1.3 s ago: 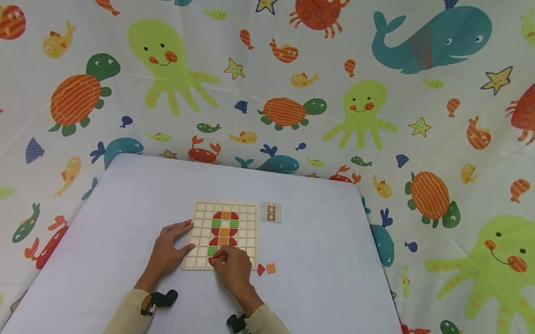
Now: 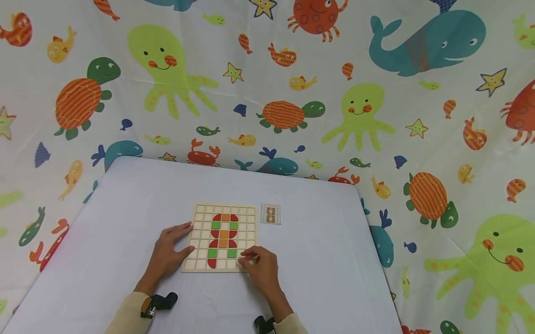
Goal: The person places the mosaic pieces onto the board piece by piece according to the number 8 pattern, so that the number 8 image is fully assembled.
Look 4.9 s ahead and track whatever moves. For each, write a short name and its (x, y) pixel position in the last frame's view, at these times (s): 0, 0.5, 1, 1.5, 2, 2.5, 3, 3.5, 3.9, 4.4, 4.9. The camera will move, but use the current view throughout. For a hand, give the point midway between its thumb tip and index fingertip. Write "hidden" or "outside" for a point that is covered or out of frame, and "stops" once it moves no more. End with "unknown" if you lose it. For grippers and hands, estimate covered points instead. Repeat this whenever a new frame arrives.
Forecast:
orange square mosaic piece: (271, 270) (271, 270) (271, 270) (269, 266) (254, 261) (234, 260) (224, 264) stops
right hand: (235, 259) (265, 267) (267, 271) (266, 267) (251, 260) (230, 260) (221, 263) (217, 262) (223, 260) (248, 266) (255, 273)

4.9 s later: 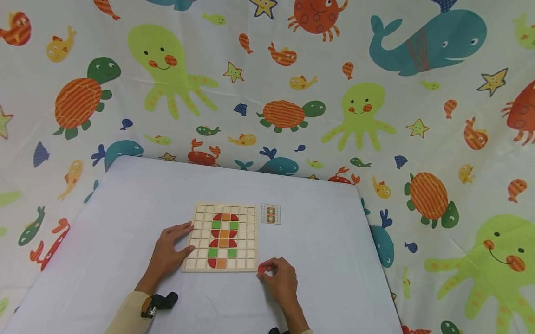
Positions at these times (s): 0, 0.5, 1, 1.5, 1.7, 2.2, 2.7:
red quarter-circle mosaic piece: (262, 270) (262, 264) (247, 258) (237, 256) (234, 258) (231, 263) hidden
right hand: (255, 273) (255, 266) (242, 260) (230, 260) (227, 260) (225, 262) unknown

